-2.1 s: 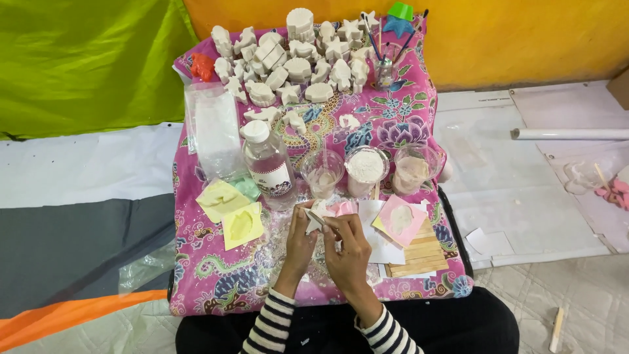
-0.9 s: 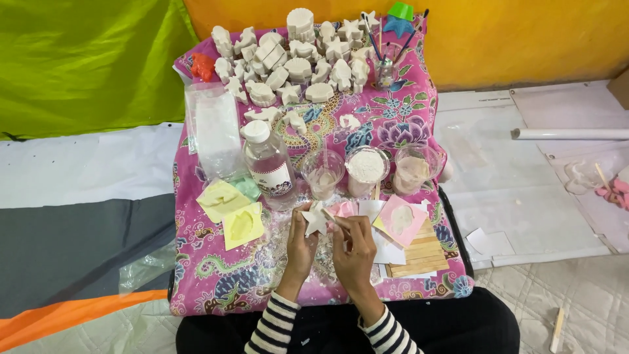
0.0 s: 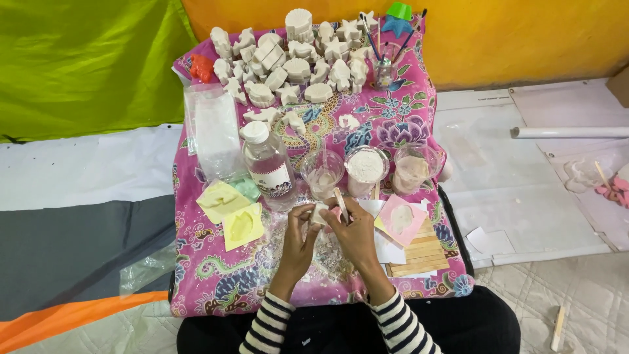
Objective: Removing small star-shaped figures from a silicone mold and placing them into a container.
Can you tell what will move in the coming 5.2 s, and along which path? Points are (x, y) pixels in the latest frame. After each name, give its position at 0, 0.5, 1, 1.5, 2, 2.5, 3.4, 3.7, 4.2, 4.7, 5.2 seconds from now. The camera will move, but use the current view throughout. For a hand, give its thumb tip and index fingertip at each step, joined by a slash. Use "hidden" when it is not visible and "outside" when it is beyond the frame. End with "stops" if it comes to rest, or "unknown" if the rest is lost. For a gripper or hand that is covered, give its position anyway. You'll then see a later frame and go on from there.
white plaster star: (319, 214) (320, 211) (323, 212) (328, 209) (333, 206) (337, 207) (333, 206) (326, 211) (321, 218) (324, 217) (316, 214)
wooden craft stick: (342, 206) (348, 216) (364, 206) (360, 207) (359, 208) (362, 209) (362, 213) (343, 226) (342, 239) (337, 248) (334, 233)
left hand: (316, 222)/(313, 206) (326, 224)/(310, 204) (309, 212)/(317, 205) (312, 213)/(315, 206) (330, 227)/(325, 218) (325, 221)/(327, 217) (315, 226)/(313, 217) (321, 219)/(326, 209) (322, 219)/(321, 207) (304, 216)/(320, 203) (305, 220)/(312, 207)
right hand: (322, 216)/(326, 205) (321, 214)/(320, 206) (335, 212)/(333, 206) (343, 206)/(336, 203) (346, 207)/(339, 211) (350, 204)/(338, 225) (347, 210)/(344, 204) (332, 229)/(338, 209) (325, 238)/(329, 218) (346, 243)/(321, 222) (326, 230)/(317, 212)

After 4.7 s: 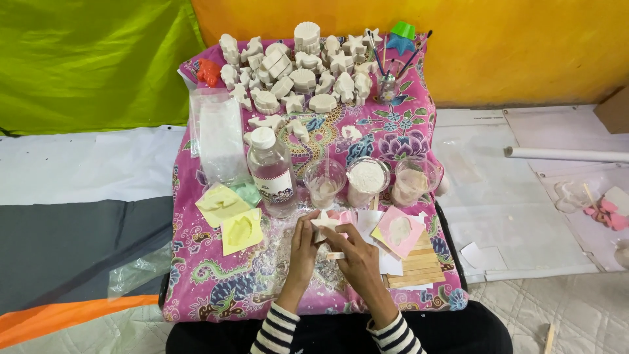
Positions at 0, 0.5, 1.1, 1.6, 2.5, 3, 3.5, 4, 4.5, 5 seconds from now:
white plaster star: (325, 224) (319, 221) (321, 224) (320, 228) (316, 233) (313, 229) (316, 229) stops
wooden craft stick: (337, 256) (336, 240) (344, 239) (342, 223) (332, 227) (322, 229) (335, 224) stops
left hand: (307, 222)/(322, 210) (307, 227)/(314, 214) (306, 225)/(315, 211) (314, 229)/(321, 214) (313, 233)/(315, 222) (316, 231)/(310, 215) (320, 231)/(319, 218) stops
right hand: (346, 252)/(323, 229) (328, 237)/(321, 219) (330, 226)/(328, 227) (318, 233)/(328, 212) (340, 232)/(337, 233) (335, 233)/(329, 230) (341, 233)/(337, 225) (337, 233)/(335, 228) stops

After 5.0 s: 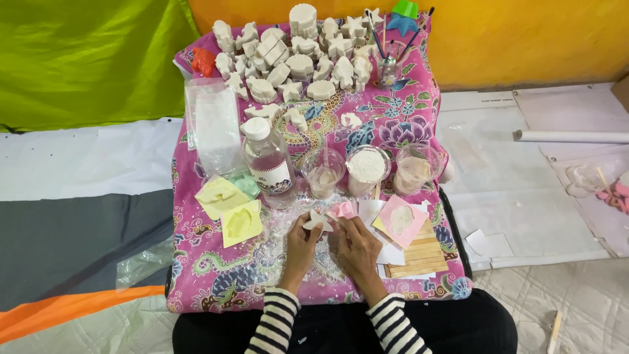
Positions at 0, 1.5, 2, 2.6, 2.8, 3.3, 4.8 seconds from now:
white plaster star: (317, 221) (317, 217) (315, 205) stops
wooden craft stick: (333, 217) (334, 213) (328, 200) (327, 203) stops
left hand: (320, 225)/(319, 212) (319, 219)/(318, 210) (315, 207)/(312, 201) stops
right hand: (341, 224)/(337, 223) (339, 218)/(338, 218) (332, 204)/(330, 202) (335, 207)/(331, 205) stops

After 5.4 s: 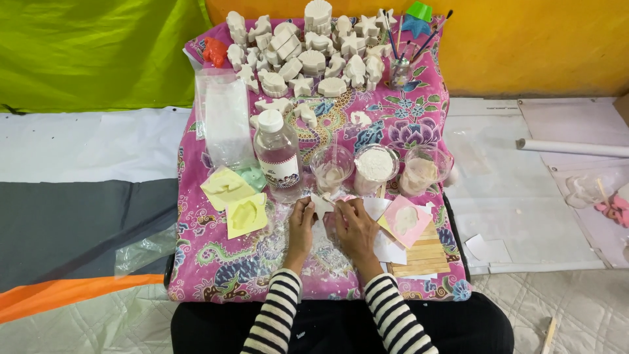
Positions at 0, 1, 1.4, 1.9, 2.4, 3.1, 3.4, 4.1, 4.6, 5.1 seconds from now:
left hand: (311, 204)/(317, 202) (303, 201)/(307, 194) (308, 205)/(309, 194) (306, 205)/(306, 194) (308, 206)/(306, 199) (314, 206)/(308, 194) (316, 207)/(310, 195) (319, 210)/(310, 198) stops

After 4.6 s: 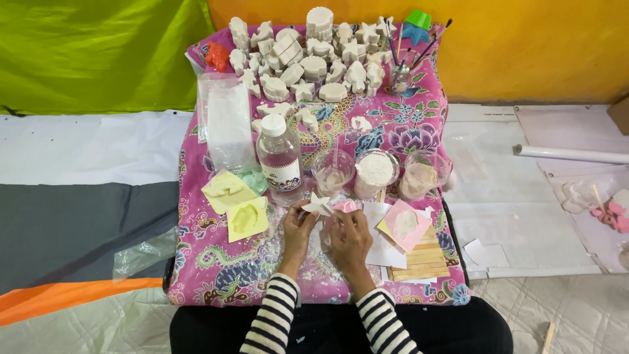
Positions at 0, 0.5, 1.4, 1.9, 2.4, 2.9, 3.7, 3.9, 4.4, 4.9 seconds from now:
wooden craft stick: (329, 209) (329, 209) (336, 205) (342, 204) (342, 205) (336, 207) (341, 205) (331, 210) (340, 205) (339, 205)

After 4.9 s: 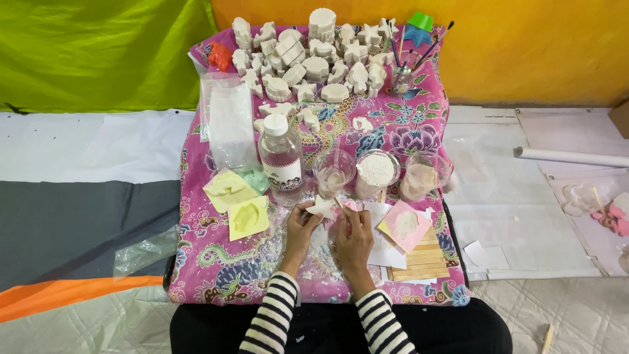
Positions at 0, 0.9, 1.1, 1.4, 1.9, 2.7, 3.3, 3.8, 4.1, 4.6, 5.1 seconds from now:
wooden craft stick: (340, 205) (340, 205) (345, 204) (351, 201) (354, 201) (353, 200) (355, 200) (351, 205) stops
left hand: (322, 216)/(314, 205) (319, 211)/(315, 204) (320, 212)/(317, 204) (323, 214)/(322, 204) (326, 214)/(325, 205) (325, 213)/(325, 204) (311, 208)/(323, 203) stops
right hand: (344, 215)/(342, 208) (341, 217)/(332, 204) (341, 216)/(339, 200) (328, 217)/(339, 203) (337, 213)/(341, 207) (339, 215)/(341, 212) (338, 215)/(341, 209) (329, 221)/(335, 208) stops

